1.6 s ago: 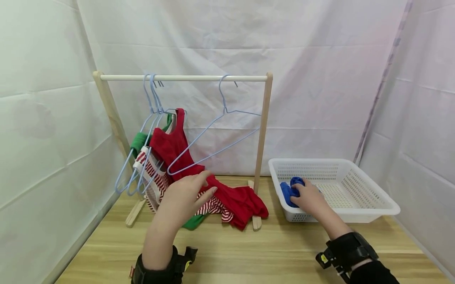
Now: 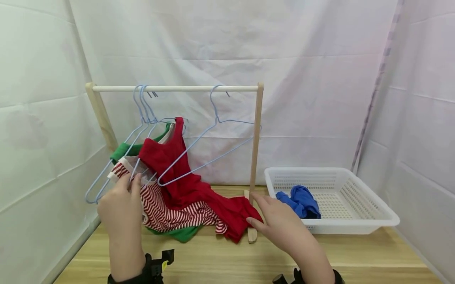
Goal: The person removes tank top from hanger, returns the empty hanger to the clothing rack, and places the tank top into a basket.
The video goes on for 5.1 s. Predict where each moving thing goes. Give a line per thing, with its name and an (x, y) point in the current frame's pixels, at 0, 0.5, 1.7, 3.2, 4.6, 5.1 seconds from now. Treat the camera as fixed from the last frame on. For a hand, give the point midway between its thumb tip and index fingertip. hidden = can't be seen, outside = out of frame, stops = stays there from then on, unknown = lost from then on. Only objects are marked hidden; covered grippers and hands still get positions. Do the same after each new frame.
red tank top: (191, 188) (190, 184) (192, 173) (197, 181) (203, 191) (204, 195)
light blue wire hanger: (151, 151) (154, 150) (168, 139) (177, 158) (187, 179) (187, 185)
left hand: (133, 176) (135, 177) (140, 172) (134, 177) (133, 188) (131, 193)
right hand: (249, 208) (244, 211) (244, 211) (250, 207) (254, 195) (252, 192)

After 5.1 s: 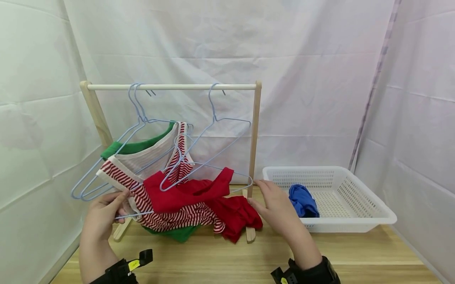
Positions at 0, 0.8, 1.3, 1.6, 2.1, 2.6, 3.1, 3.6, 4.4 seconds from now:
red tank top: (203, 196) (202, 204) (206, 208) (206, 210) (207, 211) (208, 211) (208, 206) (216, 209) (217, 212)
light blue wire hanger: (185, 185) (193, 198) (198, 206) (200, 208) (202, 211) (206, 210) (215, 199) (230, 194) (236, 198)
left hand: (128, 193) (139, 198) (144, 201) (147, 203) (151, 207) (152, 207) (152, 201) (170, 200) (186, 199)
right hand: (251, 192) (243, 199) (247, 212) (248, 217) (247, 225) (247, 221) (253, 201) (259, 188) (253, 192)

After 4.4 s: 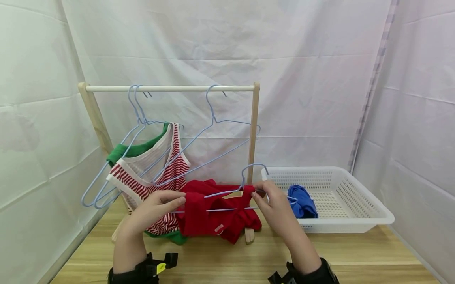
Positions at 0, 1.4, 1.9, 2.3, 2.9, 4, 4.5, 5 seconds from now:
light blue wire hanger: (235, 199) (253, 189) (251, 193) (244, 198) (234, 201) (228, 200) (211, 194) (202, 194)
left hand: (185, 201) (163, 184) (166, 185) (186, 192) (206, 199) (195, 192) (179, 186) (174, 187)
right hand: (252, 193) (269, 183) (266, 186) (257, 190) (251, 193) (247, 195) (252, 190) (256, 191)

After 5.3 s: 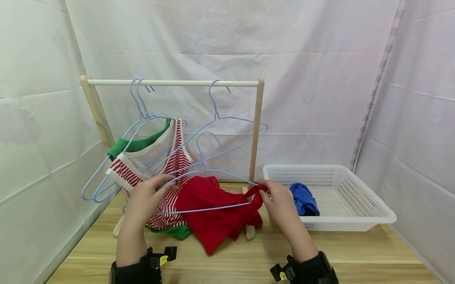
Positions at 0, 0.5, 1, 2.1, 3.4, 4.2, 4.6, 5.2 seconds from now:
light blue wire hanger: (200, 190) (197, 190) (196, 189) (218, 187) (213, 174) (158, 139) (140, 134) (136, 136)
left hand: (172, 182) (166, 183) (165, 183) (179, 184) (136, 190) (103, 187) (96, 190) (91, 193)
right hand: (260, 189) (265, 191) (269, 189) (273, 179) (286, 171) (279, 174) (275, 176) (271, 177)

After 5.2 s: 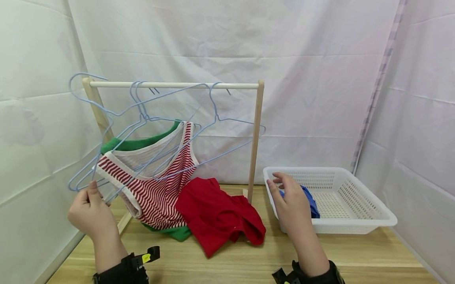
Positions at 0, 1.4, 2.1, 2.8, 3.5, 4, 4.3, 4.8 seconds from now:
light blue wire hanger: (137, 136) (175, 132) (196, 139) (202, 143) (198, 145) stops
left hand: (92, 193) (135, 173) (154, 170) (155, 164) (142, 166) (180, 185) (221, 198) (231, 201)
right hand: (271, 179) (262, 183) (246, 201) (245, 202) (241, 202) (222, 215) (218, 221) (224, 222)

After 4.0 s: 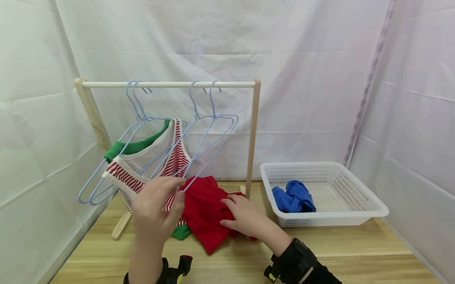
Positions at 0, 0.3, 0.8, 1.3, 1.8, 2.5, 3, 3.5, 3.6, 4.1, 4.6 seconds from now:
red tank top: (212, 213) (214, 216) (220, 221) (223, 214) (222, 214) (223, 211) (225, 202) (232, 202) (234, 200) (261, 199) (294, 187)
left hand: (180, 187) (221, 198) (230, 199) (223, 196) (220, 195) (207, 190) (202, 188) (203, 189) (204, 189) (206, 189) (217, 189)
right hand: (221, 213) (217, 219) (223, 219) (229, 210) (230, 219) (238, 212) (244, 197) (253, 188) (256, 187) (286, 186) (320, 175)

